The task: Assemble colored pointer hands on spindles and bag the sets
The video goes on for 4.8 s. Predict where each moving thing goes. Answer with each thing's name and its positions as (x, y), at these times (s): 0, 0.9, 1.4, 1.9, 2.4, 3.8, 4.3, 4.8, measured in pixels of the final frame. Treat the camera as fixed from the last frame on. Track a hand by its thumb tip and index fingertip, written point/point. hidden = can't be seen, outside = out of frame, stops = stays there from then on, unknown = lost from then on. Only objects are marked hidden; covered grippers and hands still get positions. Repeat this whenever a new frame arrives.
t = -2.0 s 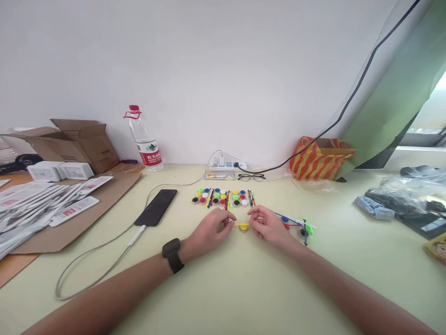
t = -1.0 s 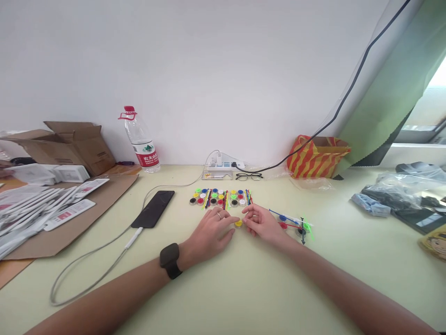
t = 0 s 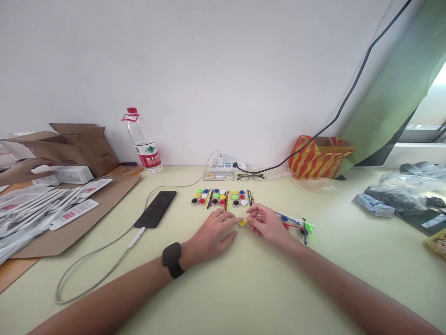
red arrow spinner: (286, 225) (286, 225) (286, 225) (286, 225) (284, 225) (222, 271) (232, 259) (240, 242)
green arrow spinner: (308, 227) (308, 227) (308, 227) hidden hidden (232, 242) (237, 242) (235, 234)
black arrow spinner: (304, 231) (304, 231) (304, 231) (304, 231) (302, 239) hidden (241, 252) (248, 239)
blue arrow spinner: (284, 218) (284, 218) (284, 218) (284, 218) (282, 217) (217, 273) (221, 260) (226, 245)
white arrow spinner: (300, 221) (300, 221) (300, 221) hidden hidden (215, 243) (222, 252) (218, 242)
left hand: (234, 233)/(247, 222) (235, 238)/(246, 226) (225, 219)/(233, 206) (226, 217)/(232, 208) (226, 216)/(231, 208) (217, 203)/(228, 205) (235, 240)/(241, 210) (231, 270)/(244, 218)
right hand: (246, 217)/(248, 215) (247, 221)/(245, 219) (253, 222)/(239, 227) (269, 199)/(269, 204) (286, 221)/(282, 215) (221, 287)/(210, 259) (247, 266)/(239, 209) (245, 249)/(238, 236)

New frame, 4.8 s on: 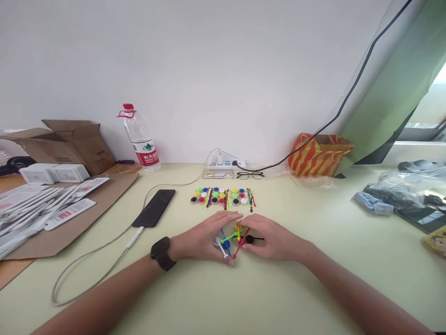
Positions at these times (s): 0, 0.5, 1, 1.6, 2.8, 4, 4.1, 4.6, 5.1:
red arrow spinner: (241, 242) (246, 232) stops
black arrow spinner: (249, 239) (254, 235) (256, 233) stops
blue arrow spinner: (226, 245) (235, 242) (233, 238) (231, 234) stops
small clear plastic bag: (277, 171) (277, 171) (277, 171) (277, 171) hidden (236, 177) (237, 175) (237, 173) (238, 169)
left hand: (232, 271)/(245, 217) (241, 264)/(247, 211) (240, 256)/(241, 216) (239, 244)/(245, 226) (247, 175)/(246, 159) (225, 200)/(231, 188) (222, 203)/(230, 190) (223, 190)/(230, 183) (223, 181)/(226, 175)
right hand: (246, 249)/(239, 236) (244, 239)/(237, 228) (247, 236)/(241, 228) (248, 241)/(241, 228) unknown

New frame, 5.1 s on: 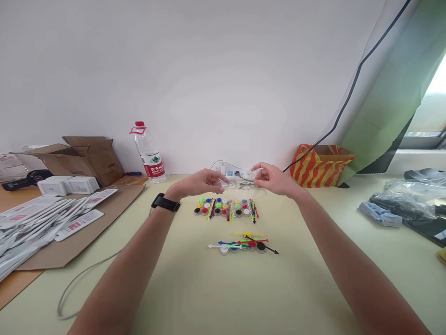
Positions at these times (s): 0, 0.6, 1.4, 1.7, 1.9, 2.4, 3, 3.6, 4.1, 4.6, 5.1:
yellow arrow spinner: (247, 235) (247, 235) (247, 235) (247, 235) (247, 235) (247, 235) (247, 235) (247, 235) (247, 223) (258, 159) (248, 177)
small clear plastic bag: (240, 181) (248, 181) (259, 176) (259, 179) (256, 180) (251, 180) (237, 183) (229, 184) (229, 185) (226, 191) (234, 194)
left hand: (226, 193)/(229, 186) (248, 190)/(260, 179) (251, 176)/(249, 179) (248, 171)/(243, 173) (245, 172)/(243, 174) (243, 174)/(242, 176) (231, 169)/(233, 171) (221, 170)/(226, 170) (222, 174)/(228, 177) (225, 181)/(232, 189) (234, 189)/(237, 199)
right hand: (253, 184)/(252, 175) (255, 175)/(251, 158) (268, 177)/(241, 168) (271, 182)/(236, 178) (271, 187)/(238, 179) (274, 184)/(240, 183) (264, 201)/(241, 190) (260, 241)/(259, 235) (261, 228)/(261, 225) (269, 161)/(271, 164) (258, 173)/(256, 173)

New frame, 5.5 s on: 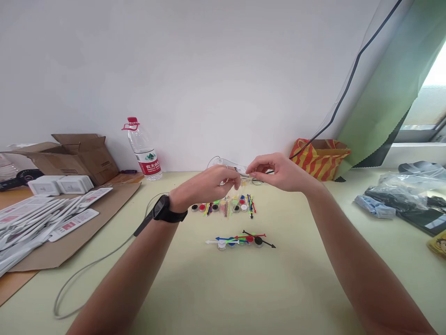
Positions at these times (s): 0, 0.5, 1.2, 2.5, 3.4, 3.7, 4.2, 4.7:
yellow arrow spinner: (233, 189) (227, 207) (227, 203) (233, 215) (235, 218) stops
red arrow spinner: (249, 239) (249, 239) (249, 239) (259, 232) (248, 169) (243, 178) (245, 179) (250, 164)
green arrow spinner: (242, 240) (242, 240) (242, 240) (252, 244) (247, 177) (241, 187) (243, 191) (244, 173)
black arrow spinner: (258, 240) (258, 240) (258, 240) (264, 229) (245, 181) (241, 193) (244, 212) (243, 214)
small clear plastic bag: (233, 191) (234, 197) (240, 191) (232, 209) (236, 208) stops
left hand: (232, 183)/(238, 192) (236, 180)/(241, 183) (243, 203)/(248, 172) (241, 225)/(240, 212) (243, 229)/(241, 216) stops
right hand: (252, 177)/(247, 177) (249, 188)/(245, 186) (260, 172)/(258, 176) (253, 239)/(250, 238) (249, 166)/(250, 163) (240, 175)/(242, 172) (242, 171)/(246, 172) (254, 157)/(258, 159)

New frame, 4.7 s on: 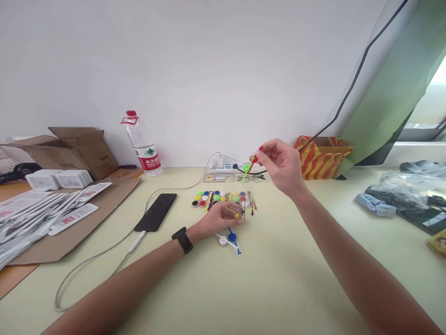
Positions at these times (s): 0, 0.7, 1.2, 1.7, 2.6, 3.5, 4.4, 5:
yellow arrow spinner: (236, 215) (234, 213) (233, 213) (230, 213) (226, 214) (230, 219) stops
red arrow spinner: (254, 159) (241, 212) (246, 214) (243, 213) (241, 219) stops
green arrow spinner: (247, 168) (236, 206) (237, 210) (233, 206) (232, 213) (235, 217) stops
black arrow spinner: (244, 210) (242, 213) (243, 215) (239, 217) hidden (241, 222) stops
blue arrow spinner: (232, 237) (232, 237) (232, 237) (232, 237) (234, 248) (256, 182) (250, 194) (244, 191)
white arrow spinner: (223, 240) (223, 240) (223, 240) (223, 240) (228, 247) (249, 182) (238, 208) (239, 210)
left hand: (244, 224)/(243, 212) (246, 226)/(244, 215) (245, 222)/(246, 212) (244, 227)/(245, 202) (243, 219)/(243, 214) (247, 229)/(246, 211) stops
right hand: (257, 153)/(260, 155) (245, 179)/(241, 177) (250, 194)/(254, 198) (249, 194)/(247, 198) (245, 242)/(250, 254) (259, 181)/(255, 187) (260, 191)/(243, 196) (252, 182)/(243, 186)

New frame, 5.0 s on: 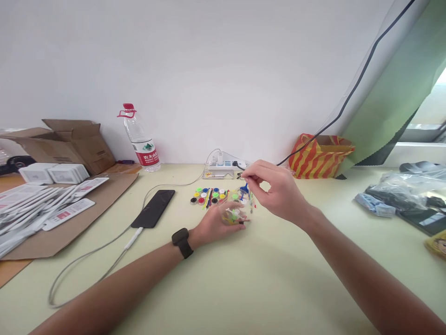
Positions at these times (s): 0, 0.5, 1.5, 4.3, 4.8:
yellow arrow spinner: (231, 216) (229, 218) (230, 220) (232, 254) (234, 251)
red arrow spinner: (242, 217) (243, 217) (244, 218) (247, 253) (250, 252)
green arrow spinner: (234, 216) (234, 215) (235, 214) (235, 248) (237, 246)
black arrow spinner: (241, 221) (243, 222) (243, 222) (244, 258) (247, 256)
blue arrow spinner: (245, 189) (243, 209) (245, 210) (243, 242) (245, 238)
white arrow spinner: (238, 208) (239, 211) (246, 207) (252, 245) (254, 242)
small clear plastic bag: (238, 209) (238, 210) (239, 210) (242, 245) (245, 241)
left hand: (245, 228)/(244, 208) (247, 227)/(247, 210) (247, 227)/(250, 214) (241, 216)/(246, 211) (239, 212)/(241, 217)
right hand: (253, 179)/(244, 184) (247, 193)/(243, 198) (249, 197)/(252, 203) unknown

